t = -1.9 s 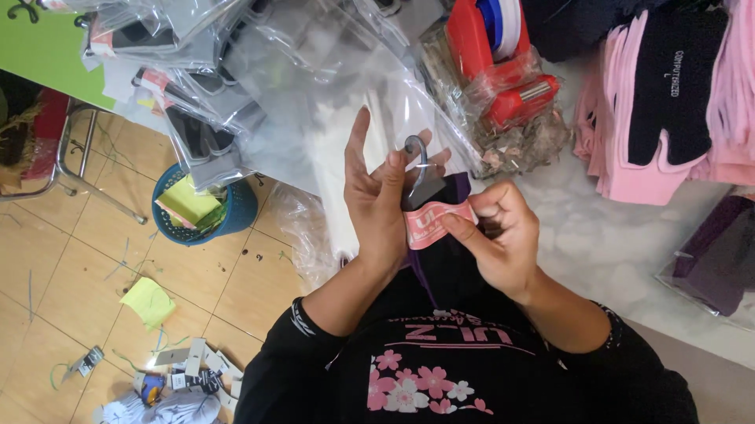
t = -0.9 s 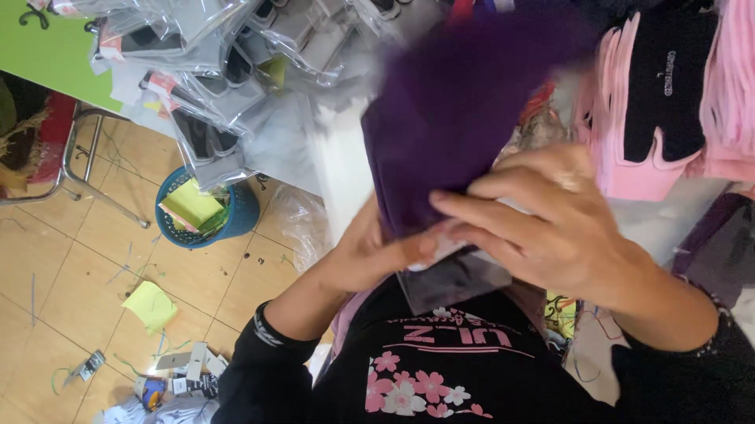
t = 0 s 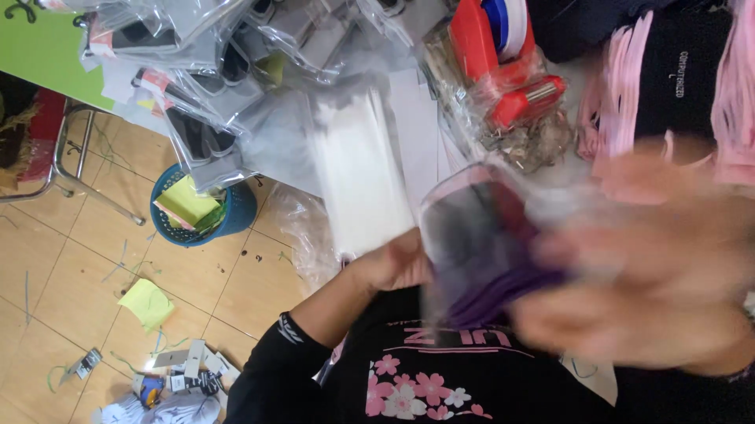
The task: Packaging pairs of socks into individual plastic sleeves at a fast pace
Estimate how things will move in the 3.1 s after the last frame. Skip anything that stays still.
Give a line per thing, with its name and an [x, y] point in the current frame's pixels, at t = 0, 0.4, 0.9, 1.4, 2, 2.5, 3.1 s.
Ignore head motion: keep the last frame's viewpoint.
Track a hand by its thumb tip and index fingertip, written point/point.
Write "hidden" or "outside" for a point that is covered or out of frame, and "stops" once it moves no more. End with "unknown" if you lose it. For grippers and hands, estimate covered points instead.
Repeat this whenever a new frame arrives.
purple and black socks with hanger and label: [484, 253] [450, 278] [451, 274] [422, 237] [461, 226] [461, 244] [453, 222]
clear plastic sleeve: [495, 247] [450, 276] [452, 277] [439, 258] [462, 224] [461, 229] [451, 214]
left hand: [393, 251]/[457, 259] [436, 187]/[441, 181] [434, 183]/[435, 178] [360, 127]/[360, 135] [441, 191]/[453, 179] [421, 184]/[435, 188] [416, 174]/[430, 182]
right hand: [500, 267]/[484, 294] [459, 209]/[445, 179] [460, 181]/[466, 170] [487, 285]/[455, 264] [505, 194]/[504, 159] [519, 146]/[517, 156] [533, 124]/[536, 124]

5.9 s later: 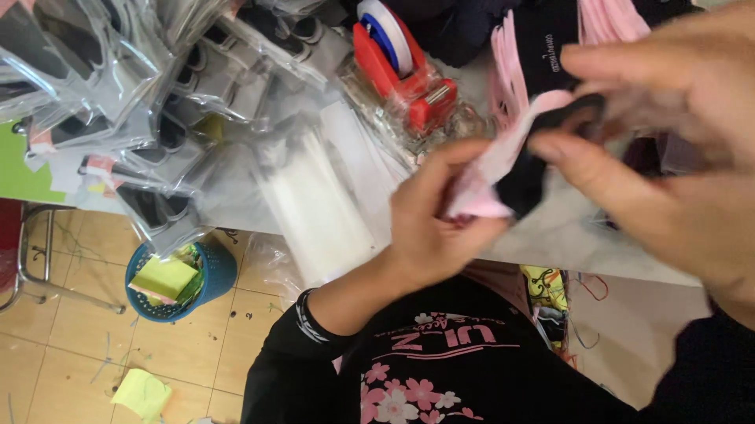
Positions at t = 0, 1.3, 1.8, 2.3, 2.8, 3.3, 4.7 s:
pink and black socks with hanger: [519, 159] [425, 207] [430, 213] [398, 216] [407, 210] [403, 207] [420, 185]
pink floral paper label: hidden [389, 172] [417, 222] [390, 218] [391, 216] [387, 215] [417, 174]
left hand: [510, 215]/[485, 145] [397, 205]/[401, 198] [414, 225]/[417, 209] [387, 200]/[395, 213] [376, 211]/[361, 233] [376, 207]/[371, 227] [275, 232]/[269, 228]
right hand: [538, 156]/[576, 43] [436, 256]/[420, 267] [427, 212]/[445, 232] [409, 212]/[396, 218] [428, 85]/[434, 82] [441, 120]/[442, 127] [419, 172]/[425, 165]

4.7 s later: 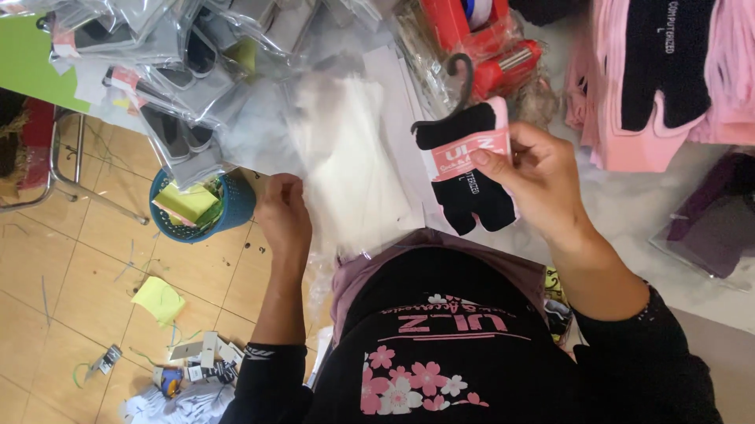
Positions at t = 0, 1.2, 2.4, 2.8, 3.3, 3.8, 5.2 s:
pink and black socks with hanger: [470, 167] [463, 219] [476, 213] [470, 198] [450, 210] [467, 208] [467, 189]
pink floral paper label: [468, 154] [462, 209] [476, 204] [467, 190] [447, 200] [460, 189] hidden
clear plastic sleeve: [319, 188] [374, 137] [346, 154] [349, 142] [355, 127] [356, 126] [439, 168]
left hand: [299, 183]/[293, 179] [374, 165]/[353, 108] [364, 159]/[363, 165] [370, 161]/[362, 143] [385, 147]/[359, 105] [378, 149]/[370, 120] [413, 204]/[409, 191]
right hand: [472, 153]/[480, 145] [471, 211]/[506, 164] [483, 205]/[493, 165] [477, 188]/[494, 158] [460, 198]/[480, 179] [471, 180]/[485, 162] [552, 175]/[481, 202]

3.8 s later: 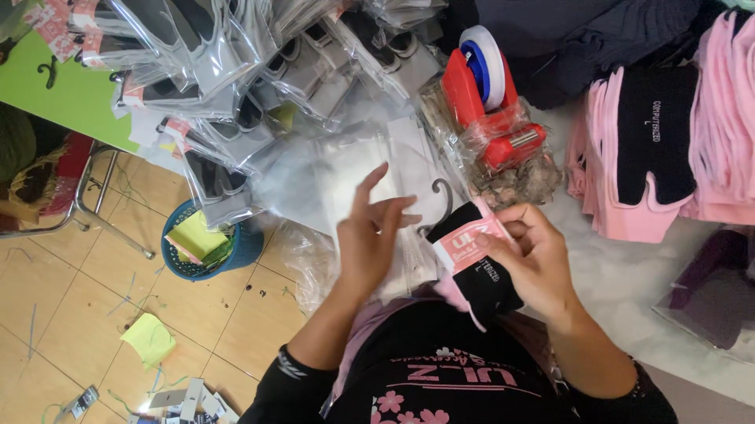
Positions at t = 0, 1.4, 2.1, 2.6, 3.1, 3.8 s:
pink and black socks with hanger: [478, 261] [483, 243] [431, 120] [433, 175] [417, 229] [393, 215]
pink floral paper label: [472, 244] hidden hidden hidden [419, 208] [377, 183]
clear plastic sleeve: [383, 183] [457, 223] [437, 146] [426, 175] [415, 218] [393, 215]
left hand: [401, 203]/[396, 178] [432, 254]/[430, 242] [444, 120]/[420, 14] [348, 176]/[443, 195] [423, 166]/[420, 146] [350, 117]/[359, 120]
right hand: [482, 236]/[495, 221] [558, 235]/[494, 255] [442, 131]/[446, 143] [433, 214]/[420, 220] [434, 159]/[418, 125] [443, 257]/[429, 205]

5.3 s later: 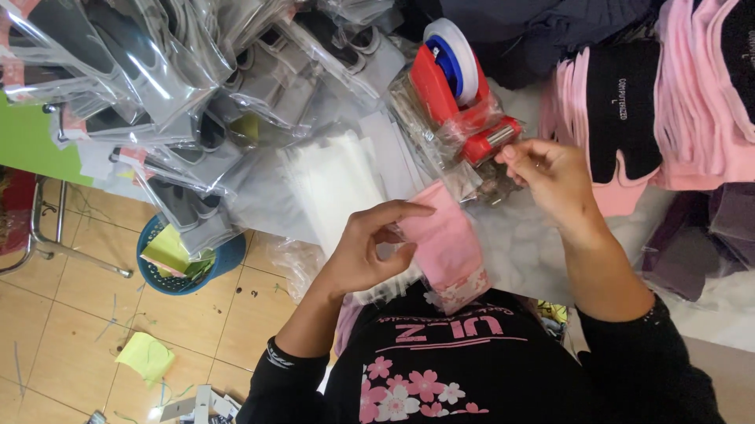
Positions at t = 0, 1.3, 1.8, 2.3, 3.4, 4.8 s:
pink and black socks with hanger: hidden hidden hidden hidden [565, 208] [457, 233]
pink floral paper label: hidden hidden hidden hidden [387, 139] [449, 202]
left hand: [417, 245]/[433, 211] [407, 182]/[369, 161] [410, 182]/[377, 174] [409, 177]/[368, 157] [408, 177]/[369, 141] [444, 241]/[449, 220]

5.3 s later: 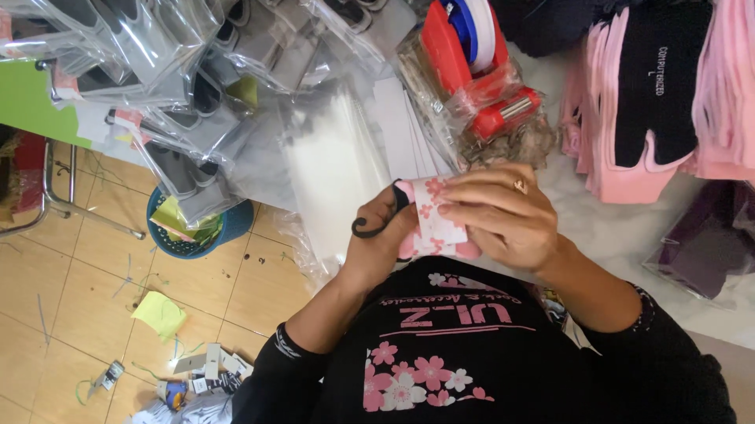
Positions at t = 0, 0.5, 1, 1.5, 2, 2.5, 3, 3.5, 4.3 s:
pink and black socks with hanger: [439, 218] [441, 214] [440, 208] [403, 214] [430, 205] [463, 195] [477, 237] [434, 235] [337, 169]
pink floral paper label: [434, 217] [427, 215] [421, 208] [394, 216] [421, 190] [459, 181] [472, 221] [426, 219] hidden
clear plastic sleeve: hidden hidden hidden hidden [328, 205] [328, 194] [321, 164] [397, 180] [368, 236]
left hand: [425, 201]/[435, 195] [418, 213]/[415, 209] [412, 203]/[407, 212] [395, 231]/[386, 192] [309, 210]/[294, 204] [331, 178]/[341, 175] [326, 161]/[324, 172] [413, 215]/[390, 150] [334, 217]/[320, 110]
right hand: [456, 217]/[441, 220] [506, 89]/[509, 81] [500, 154]/[498, 163] [405, 240]/[414, 218] [427, 187]/[433, 163] [470, 183]/[475, 157] [477, 215]/[488, 169] [434, 203]/[452, 143] [408, 230]/[392, 234]

